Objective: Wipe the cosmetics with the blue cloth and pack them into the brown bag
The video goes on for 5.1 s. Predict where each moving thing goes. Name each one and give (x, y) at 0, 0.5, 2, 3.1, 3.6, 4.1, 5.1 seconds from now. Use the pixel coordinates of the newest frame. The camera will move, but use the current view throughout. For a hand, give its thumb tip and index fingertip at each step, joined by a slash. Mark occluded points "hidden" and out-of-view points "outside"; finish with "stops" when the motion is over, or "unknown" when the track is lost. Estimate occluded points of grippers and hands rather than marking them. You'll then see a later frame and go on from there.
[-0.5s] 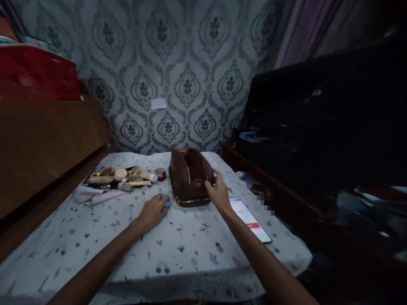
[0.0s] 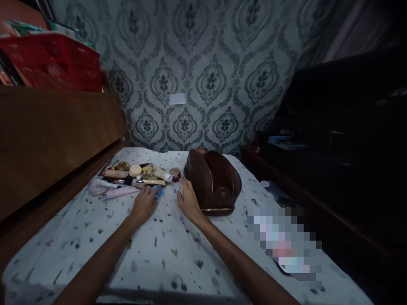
blue cloth: (158, 192) (158, 190) (131, 178) (163, 177) (177, 199) (164, 204) (172, 203)
red jar with metallic lid: (175, 175) (175, 173) (173, 204) (174, 203) (179, 206) (172, 208) (178, 206)
left hand: (152, 199)/(157, 195) (153, 195)/(159, 186) (129, 181)/(136, 178) (156, 179)/(166, 174) (172, 200)/(178, 189) (167, 197)/(169, 199) (175, 205)/(176, 193)
right hand: (179, 190)/(176, 177) (173, 177)/(178, 167) (168, 209)/(173, 197) (169, 209)/(174, 196) (171, 208)/(174, 199) (165, 217)/(170, 197) (180, 191)/(173, 199)

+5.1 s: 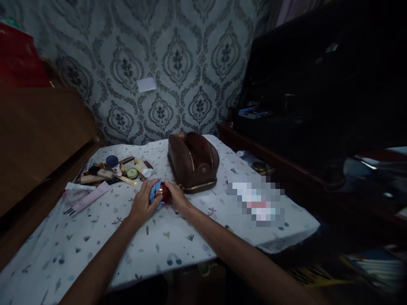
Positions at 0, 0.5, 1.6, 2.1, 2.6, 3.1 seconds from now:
blue cloth: (155, 191) (149, 192) (147, 193) (150, 194) (145, 195) (150, 196)
red jar with metallic lid: (164, 192) (159, 190) (157, 194) (158, 191) (154, 191) (159, 195)
left hand: (159, 193)/(159, 181) (151, 185)/(154, 182) (150, 189)/(151, 183) (149, 188)/(152, 184) (145, 184)/(148, 183) (152, 191)/(154, 186)
right hand: (163, 178)/(158, 188) (155, 191)/(156, 184) (160, 180)/(154, 199) (156, 191)/(155, 189) (156, 197)/(156, 184) (158, 187)/(157, 195)

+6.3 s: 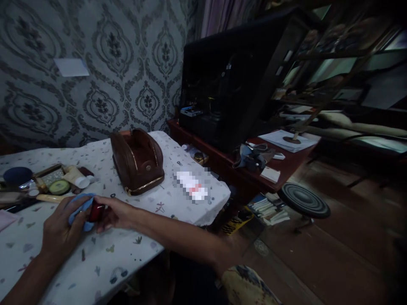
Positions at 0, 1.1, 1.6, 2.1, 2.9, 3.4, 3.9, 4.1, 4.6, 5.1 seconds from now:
blue cloth: (81, 210) (75, 215) (73, 211) (76, 207) (87, 204) (89, 198) (94, 198) (100, 199) (79, 226) (74, 207)
red jar with metallic lid: (97, 211) (89, 210) (89, 204) (92, 207) (100, 198) (102, 199) (104, 199) (95, 193) (87, 203) (87, 206)
left hand: (83, 209)/(87, 200) (71, 204)/(82, 198) (79, 202)/(76, 203) (72, 204)/(82, 192) (84, 201)/(91, 187) (89, 207)/(95, 190) (93, 211)/(100, 193) (97, 212)/(106, 197) (76, 203)/(88, 200) (67, 204)/(79, 192)
right hand: (89, 197)/(88, 212) (87, 210)/(85, 208) (87, 210)/(86, 203) (85, 216)/(87, 202) (92, 200)/(101, 188) (100, 188)/(103, 185) (105, 184)/(103, 186) (110, 178)/(104, 186) (94, 193)/(92, 190) (90, 200)/(100, 197)

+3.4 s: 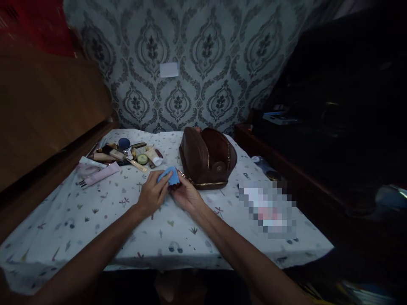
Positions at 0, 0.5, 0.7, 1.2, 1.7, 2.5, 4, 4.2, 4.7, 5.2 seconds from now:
blue cloth: (169, 176) (172, 178) (176, 181) (156, 194) (158, 179) (159, 178) (154, 200) (157, 204) stops
red jar with metallic lid: (176, 181) (177, 181) (172, 174) (167, 179) (165, 181) (171, 174) (162, 178) (165, 180) stops
left hand: (167, 184)/(175, 172) (168, 188)/(178, 176) (171, 190)/(183, 182) (158, 176)/(165, 177) (155, 174)/(162, 169) (157, 177)/(164, 167) (159, 171)/(166, 175) (162, 174)/(165, 174) (165, 177)/(163, 172) (169, 183)/(164, 172)
right hand: (176, 172)/(178, 170) (179, 169)/(177, 171) (183, 166)/(177, 171) (175, 174)/(170, 171) (170, 179)/(173, 179) (176, 172)/(172, 170) (163, 188)/(167, 170) (163, 185)/(168, 171) (165, 185)/(167, 175) (174, 177)/(168, 180)

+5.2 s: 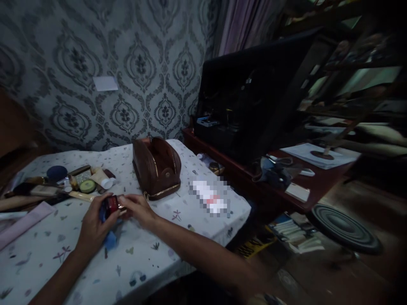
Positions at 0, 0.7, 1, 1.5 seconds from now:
blue cloth: (109, 235) (121, 167) (130, 182) (137, 189)
red jar with metallic lid: (113, 206) (136, 185) (155, 144) hidden
left hand: (117, 206)/(111, 195) (124, 160)/(129, 151) (138, 164)/(150, 157) (134, 169)/(145, 157)
right hand: (119, 199)/(117, 203) (143, 171)/(136, 180) (163, 133)/(158, 144) (150, 152)/(153, 151)

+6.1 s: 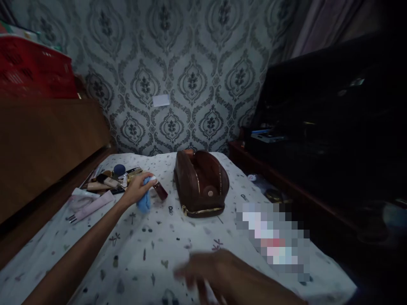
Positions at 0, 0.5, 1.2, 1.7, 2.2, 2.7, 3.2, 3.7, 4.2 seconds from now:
blue cloth: (144, 197) (149, 211) (147, 223) (147, 225) (152, 227) (148, 206) (154, 226) (154, 231) (155, 231)
dark bottle with white cap: (159, 190) (162, 211) (159, 221) (161, 226) (165, 215) (158, 215) (174, 204) (169, 207) (171, 206)
left hand: (155, 179)/(154, 179) (147, 188)/(151, 185) (150, 193)/(157, 203) (152, 198)/(155, 211) (159, 205)/(166, 199) (152, 201)/(153, 198) (161, 217)/(164, 216) (162, 221)/(164, 222) (163, 223)/(165, 222)
right hand: (185, 268)/(177, 244) (154, 221)/(155, 215) (153, 229)/(154, 225) (161, 207)/(153, 229) (170, 203)/(160, 210) (161, 209)/(158, 203) (180, 195)/(171, 197) (170, 204)/(167, 206) (173, 202)/(169, 204)

